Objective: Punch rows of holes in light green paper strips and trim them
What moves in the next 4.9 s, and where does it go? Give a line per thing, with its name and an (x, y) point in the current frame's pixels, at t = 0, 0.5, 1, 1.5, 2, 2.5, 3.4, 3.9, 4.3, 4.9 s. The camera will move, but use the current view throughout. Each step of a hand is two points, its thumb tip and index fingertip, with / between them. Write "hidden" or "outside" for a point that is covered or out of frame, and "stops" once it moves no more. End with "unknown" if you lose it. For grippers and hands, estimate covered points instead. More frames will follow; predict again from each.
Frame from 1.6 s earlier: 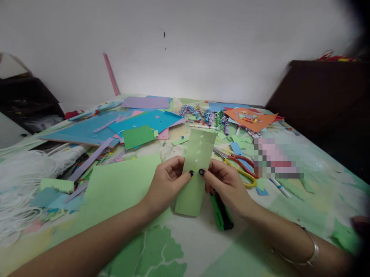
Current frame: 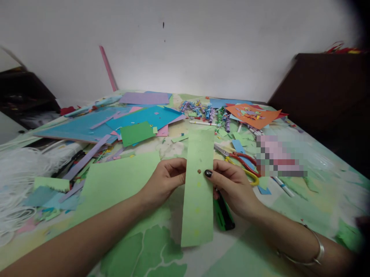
light green paper strip with holes: (199, 175) (197, 180) (198, 174) (196, 178) (196, 179) (199, 171) (197, 178) (198, 176) (213, 159) (195, 166)
left hand: (198, 173)/(202, 170) (203, 175)/(206, 174) (195, 175)/(188, 168) (202, 177)/(199, 171) (201, 181)/(202, 174) (191, 165)/(199, 167) (200, 176)/(205, 173) (199, 179)/(201, 171) (187, 164)/(177, 167) (198, 181)/(196, 162)
right hand: (206, 171)/(205, 179) (203, 179)/(195, 182) (204, 173)/(203, 180) (200, 176)/(199, 184) (199, 177)/(199, 186) (203, 170)/(201, 178) (200, 175)/(202, 184) (202, 174)/(201, 181) (212, 171)/(205, 173) (215, 177)/(199, 165)

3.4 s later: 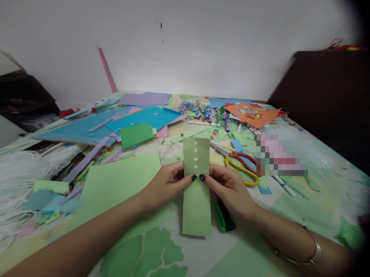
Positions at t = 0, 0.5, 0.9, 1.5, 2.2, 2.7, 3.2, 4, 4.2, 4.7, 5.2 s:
light green paper strip with holes: (197, 178) (197, 177) (212, 160) (194, 166) (184, 161) (187, 164) (188, 167) (183, 167) (183, 168) (178, 169) (179, 174)
red and yellow scissors: (236, 162) (236, 162) (236, 162) (236, 162) (231, 158) (233, 160) (240, 155) (223, 175) (223, 175) (224, 176) (226, 179)
left hand: (199, 177)/(205, 173) (198, 180)/(200, 171) (186, 165)/(176, 168) (197, 182)/(195, 163) (190, 177)/(185, 151) (187, 175)/(190, 158) (189, 175)/(190, 162) (184, 175)/(186, 169) (185, 175)/(186, 169) (184, 177)/(185, 170) (182, 182)/(183, 173)
right hand: (199, 175)/(201, 185) (202, 174)/(201, 182) (211, 171)/(205, 173) (215, 178)/(198, 166) (230, 161)/(228, 157) (236, 166)/(235, 154) (237, 158)/(233, 145) (227, 180)/(215, 165) (227, 180)/(216, 165) (223, 183)/(215, 164) (225, 193)/(215, 170)

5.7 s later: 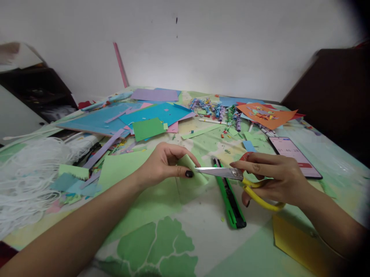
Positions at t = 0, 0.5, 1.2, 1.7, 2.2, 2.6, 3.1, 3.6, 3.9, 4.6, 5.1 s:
light green paper strip with holes: (194, 168) (193, 167) (190, 140) (190, 139) (192, 141) (191, 139) (196, 138) (191, 155) (189, 155) (178, 123) (166, 123)
red and yellow scissors: (243, 178) (245, 175) (242, 170) (243, 168) (243, 169) (245, 167) (238, 170) (235, 172) (234, 171) (247, 155) (248, 156)
left hand: (197, 176)/(198, 167) (195, 173)/(200, 164) (193, 159)/(196, 146) (190, 156)/(199, 147) (193, 160)/(199, 148) (193, 161)/(196, 145) (196, 153)/(190, 139) (189, 161)/(207, 147) (184, 160)/(198, 153) (192, 154)/(186, 131) (187, 146)/(176, 127)
right hand: (240, 195)/(232, 168) (239, 191)/(236, 167) (238, 178)/(237, 160) (242, 173)/(237, 157) (242, 176)/(239, 158) (239, 181)/(239, 156) (230, 185)/(229, 160) (227, 190)/(226, 162) (226, 189)/(226, 163) (246, 158)/(247, 146) (220, 190)/(215, 162)

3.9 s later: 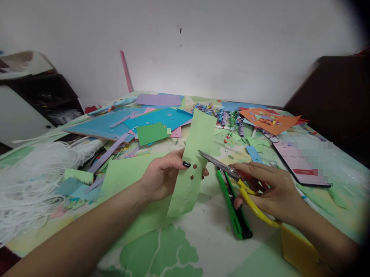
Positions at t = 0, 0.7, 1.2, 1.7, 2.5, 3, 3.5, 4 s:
light green paper strip with holes: (194, 162) (183, 130) (171, 129) (188, 149) (216, 196) (216, 199) stops
green utility knife: (234, 204) (234, 204) (234, 205) (277, 158) (263, 172) (260, 175) (263, 178) (261, 180)
red and yellow scissors: (239, 178) (251, 161) stops
left hand: (189, 167)/(204, 160) (197, 161)/(191, 138) (192, 152)/(180, 133) (197, 165)/(204, 148) (204, 196)/(208, 172) (207, 199)/(212, 174) (207, 200)/(214, 175) (208, 200)/(215, 175)
right hand: (231, 197)/(230, 169) (250, 164)/(251, 152) (224, 197)/(218, 168) (281, 158)/(269, 134) (235, 175)/(224, 163) (223, 188)/(216, 183) (220, 194)/(219, 195) (221, 196)/(216, 194)

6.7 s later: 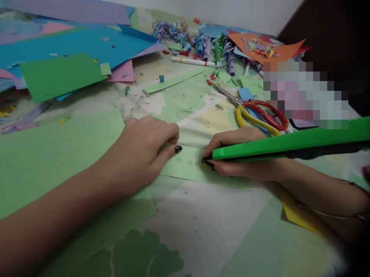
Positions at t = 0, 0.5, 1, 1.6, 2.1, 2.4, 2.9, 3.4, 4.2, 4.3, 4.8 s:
light green paper strip with holes: (198, 165) (197, 165) (196, 164) (197, 164) (193, 172) (192, 172) (192, 171) (192, 171) (201, 177) stops
green utility knife: (290, 145) (298, 149) (299, 127) (303, 129) (296, 130) (294, 130) (294, 125) (296, 129) (304, 137) (303, 131) (297, 140)
left hand: (175, 144)/(173, 149) (174, 148)/(168, 157) (183, 157)/(167, 164) (182, 157)/(165, 166) (193, 174)/(201, 146) (191, 172)/(201, 149) (191, 173)/(201, 149) (191, 173)/(200, 149) (199, 178)/(194, 157) (202, 180)/(194, 154) (202, 187)/(206, 138)
right hand: (214, 161)/(209, 163) (213, 164)/(206, 164) (214, 158)/(206, 159) (213, 160)/(207, 161) (209, 161)/(204, 160) (210, 158)/(203, 157) (210, 157)/(205, 158) (210, 159)/(206, 159) (211, 160)/(204, 162) (211, 160)/(204, 161) (214, 159)/(209, 162)

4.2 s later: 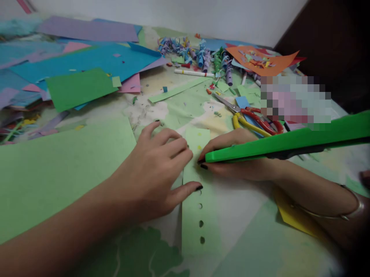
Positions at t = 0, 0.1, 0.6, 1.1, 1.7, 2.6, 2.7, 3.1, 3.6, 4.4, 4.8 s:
light green paper strip with holes: (199, 178) (200, 178) (201, 179) (210, 179) (211, 178) (211, 179) (211, 179) (210, 178) (202, 170) (205, 172) (205, 174)
green utility knife: (288, 143) (287, 138) (283, 145) (288, 135) (283, 138) (282, 146) (283, 146) (287, 140) (283, 133) (282, 140) (283, 143)
left hand: (198, 180)/(193, 160) (200, 181)/(193, 158) (201, 188)/(204, 143) (211, 189)/(190, 150) (200, 182)/(197, 153) (197, 179)/(200, 171) (197, 178)/(200, 171) (195, 176)/(198, 159) (194, 181)/(184, 157) (191, 182)/(197, 176) (191, 183)/(198, 175)

